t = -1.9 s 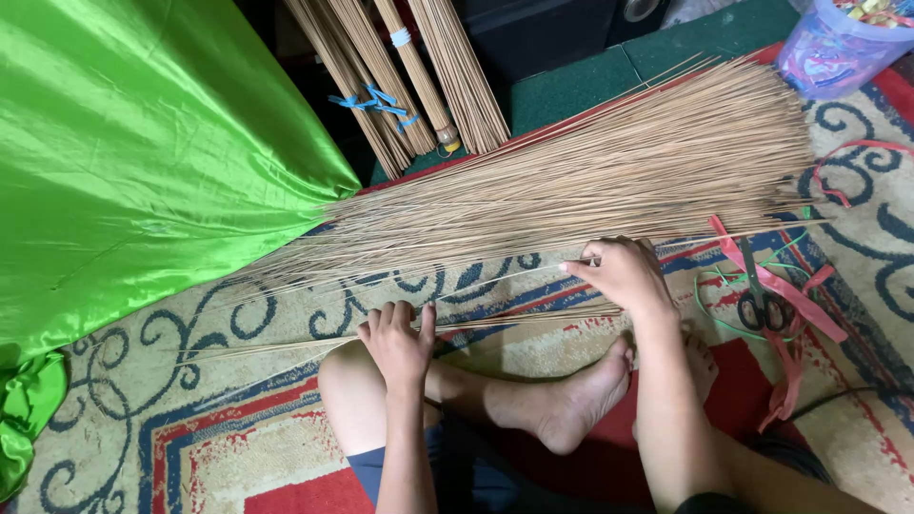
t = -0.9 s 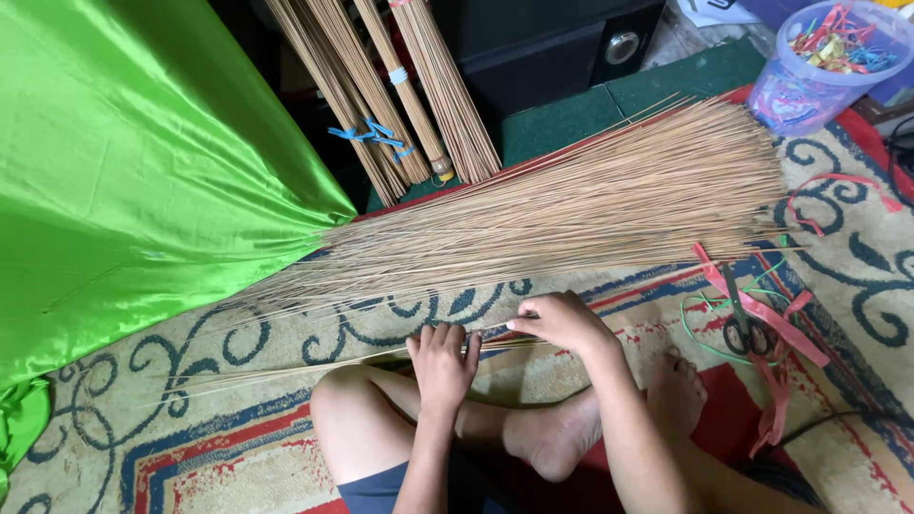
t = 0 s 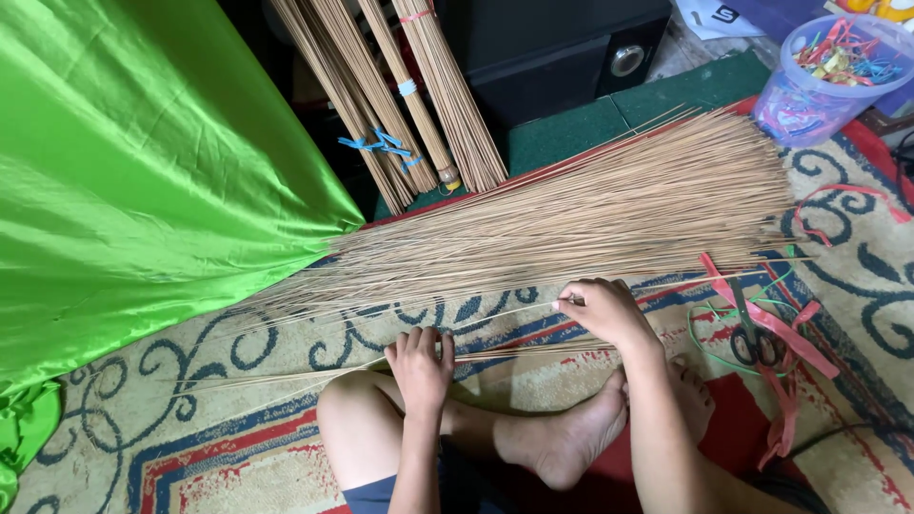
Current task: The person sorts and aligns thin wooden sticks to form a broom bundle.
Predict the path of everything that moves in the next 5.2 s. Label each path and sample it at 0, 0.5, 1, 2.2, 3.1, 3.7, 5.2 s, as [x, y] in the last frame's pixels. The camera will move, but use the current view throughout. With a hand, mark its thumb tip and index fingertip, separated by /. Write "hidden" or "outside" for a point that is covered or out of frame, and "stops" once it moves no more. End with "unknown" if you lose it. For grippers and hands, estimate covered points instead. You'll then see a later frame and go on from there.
small bundle of thin sticks: [463, 357] [463, 357] [463, 357] [463, 357] [463, 357] [477, 327] [485, 323]
single thin wooden stick: [480, 320] [463, 327] [469, 327] [397, 345] [452, 338] hidden hidden
left hand: [448, 334]/[437, 345] [447, 335]/[433, 344] [444, 334]/[430, 344] [471, 329]/[460, 338] [439, 339]/[432, 344] [448, 352]/[448, 348] [457, 359]/[447, 351]
right hand: [552, 304]/[559, 306] [556, 306]/[560, 312] [552, 309]/[558, 314] [531, 312]/[530, 320] [576, 334]/[573, 333] [576, 348]/[578, 344] [572, 344]/[575, 340]

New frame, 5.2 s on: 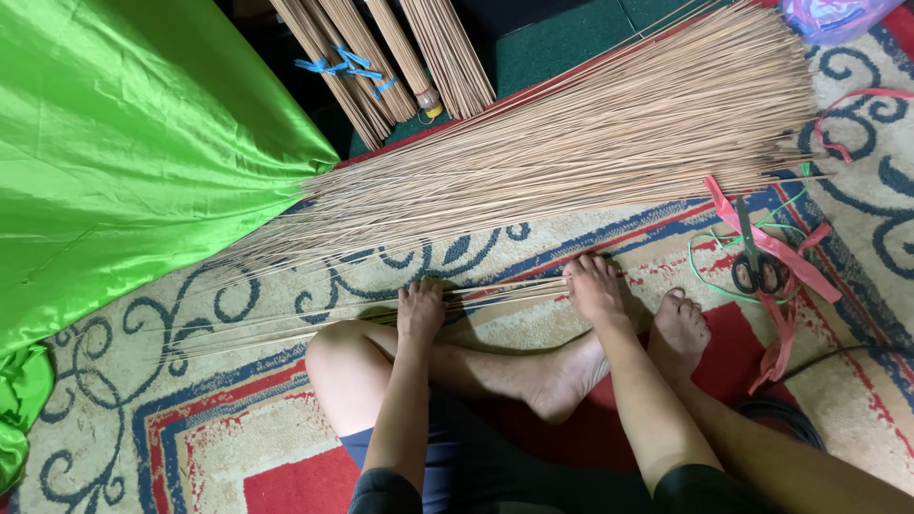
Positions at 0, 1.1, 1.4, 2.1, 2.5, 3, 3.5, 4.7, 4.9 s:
small bundle of thin sticks: [451, 300] [456, 300] [455, 299] [457, 299] [451, 298] [446, 287] [447, 288] [463, 295] [470, 293]
left hand: [447, 304]/[436, 296] [450, 305]/[438, 293] [452, 302]/[437, 292] [450, 303]/[436, 293] [452, 311]/[436, 292] [442, 292]/[434, 289] [445, 293]/[433, 290] [460, 301]/[459, 297] [468, 304]/[460, 285]
right hand: [567, 283]/[570, 278] [568, 286]/[569, 276] [567, 285]/[566, 277] [549, 299]/[557, 279] [555, 287]/[561, 283] [640, 206]/[601, 214] [635, 216]/[593, 216] [550, 286]/[555, 277] [550, 284]/[558, 272]

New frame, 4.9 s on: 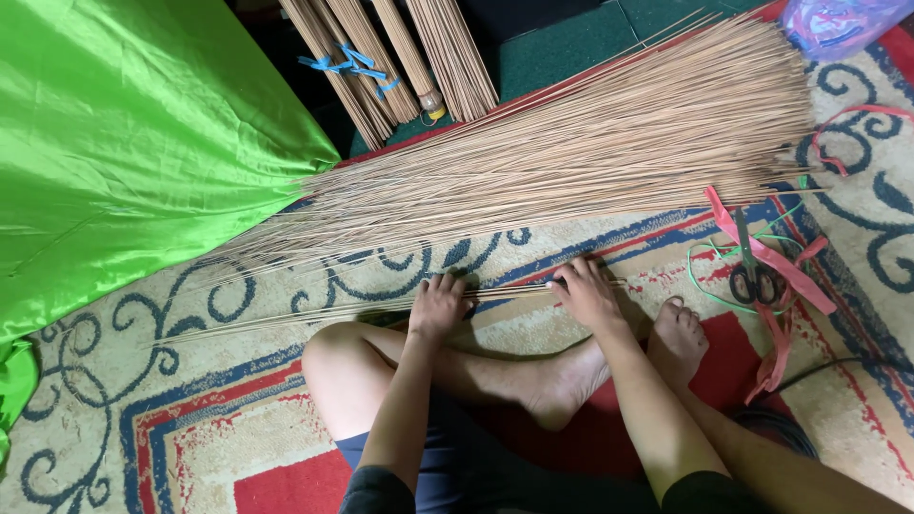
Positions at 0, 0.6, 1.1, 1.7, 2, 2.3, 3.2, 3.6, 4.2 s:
small bundle of thin sticks: [471, 296] [448, 296] stops
single thin wooden stick: hidden hidden hidden [463, 235] [460, 232] [445, 254] [386, 296] [375, 300] [428, 275]
left hand: [468, 307]/[460, 287] [452, 267]/[442, 250] [459, 267]/[444, 253] [444, 257]/[439, 246] [435, 258]/[436, 249] [395, 257]/[396, 256] [446, 283]/[438, 293] [439, 283]/[428, 291] [412, 283]/[403, 292]
right hand: [551, 288]/[559, 277] [536, 254]/[536, 227] [542, 257]/[536, 226] [543, 258]/[538, 229] [552, 265]/[547, 232] [564, 250]/[562, 245] [524, 272]/[532, 280] [557, 264]/[564, 276] [568, 257]/[569, 262]

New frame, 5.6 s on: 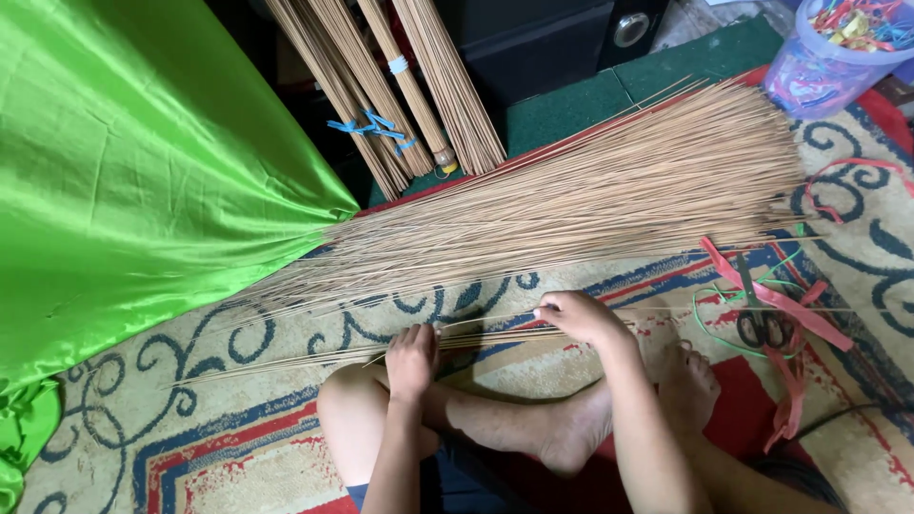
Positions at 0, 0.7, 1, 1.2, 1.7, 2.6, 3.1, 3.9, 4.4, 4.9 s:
single thin wooden stick: [593, 308] [620, 306] [630, 314] [630, 313] [611, 301] [548, 297] [497, 301] [460, 324] [421, 330] [415, 332]
left hand: [438, 333]/[429, 341] [442, 332]/[430, 343] [451, 335]/[442, 343] [428, 326]/[419, 339] [416, 325]/[410, 335] [408, 322]/[403, 324] [398, 321]/[394, 324] [446, 331]/[436, 338] stops
right hand: [536, 311]/[540, 321] [524, 313]/[526, 324] [539, 308]/[540, 318] [541, 306]/[542, 314] [544, 303]/[545, 313] [542, 299]/[542, 307] [539, 306]/[540, 315] [523, 318]/[522, 328] [525, 317]/[522, 323] [525, 315]/[521, 319]

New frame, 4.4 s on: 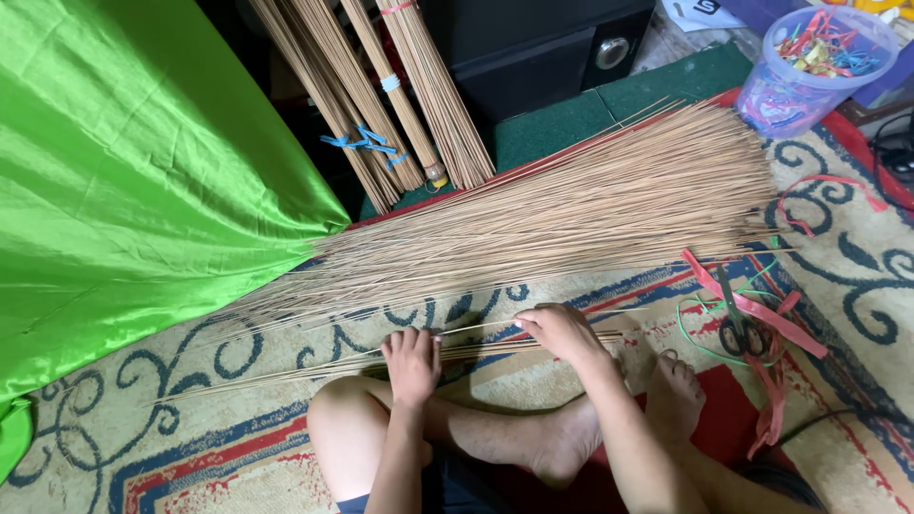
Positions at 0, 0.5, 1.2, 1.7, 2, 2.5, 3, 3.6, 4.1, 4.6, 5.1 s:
single thin wooden stick: [417, 340] [410, 343] [428, 336] [438, 330] [485, 323] [558, 298] [580, 290] [546, 296] [470, 328] [450, 330] [451, 327]
left hand: [437, 337]/[429, 343] [442, 340]/[431, 345] [435, 335]/[428, 338] [424, 338]/[420, 341] [437, 337]/[433, 341] [435, 335]/[432, 340] [426, 334]/[420, 339] [415, 345]/[410, 339] [446, 344]/[438, 346] [443, 337]/[438, 335] [439, 336]/[436, 336]
right hand: [520, 326]/[516, 333] [519, 325]/[516, 328] [522, 320]/[523, 325] [540, 312]/[541, 312] [541, 320]/[539, 316] [584, 303]/[580, 298] [564, 293]/[563, 291] [562, 296]/[562, 298] [518, 313]/[518, 315] [516, 317]/[515, 318] [543, 318]/[537, 316]

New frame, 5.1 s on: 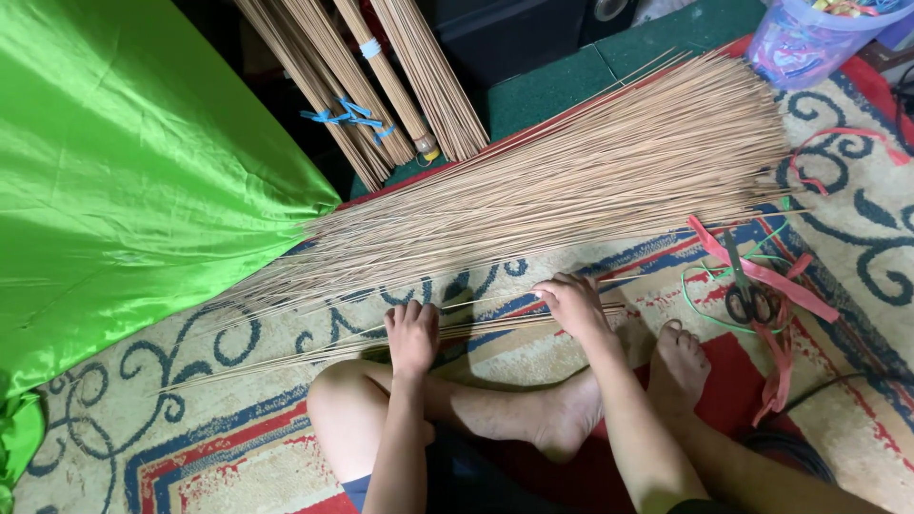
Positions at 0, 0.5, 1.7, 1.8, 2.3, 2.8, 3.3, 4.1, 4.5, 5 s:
left hand: [434, 316]/[431, 316] [428, 317]/[421, 321] [453, 342]/[433, 326] [445, 339]/[431, 327] [441, 338]/[431, 330] [425, 320]/[419, 323] [432, 318]/[423, 323] [460, 323]/[437, 307] stops
right hand: [540, 294]/[534, 292] [556, 310]/[546, 306] [545, 328]/[550, 315] [544, 330]/[549, 316] [542, 329]/[547, 319] [559, 309]/[567, 299] [636, 271]/[633, 260] [656, 259]/[639, 259] [634, 253]/[600, 265] [656, 257]/[643, 253]

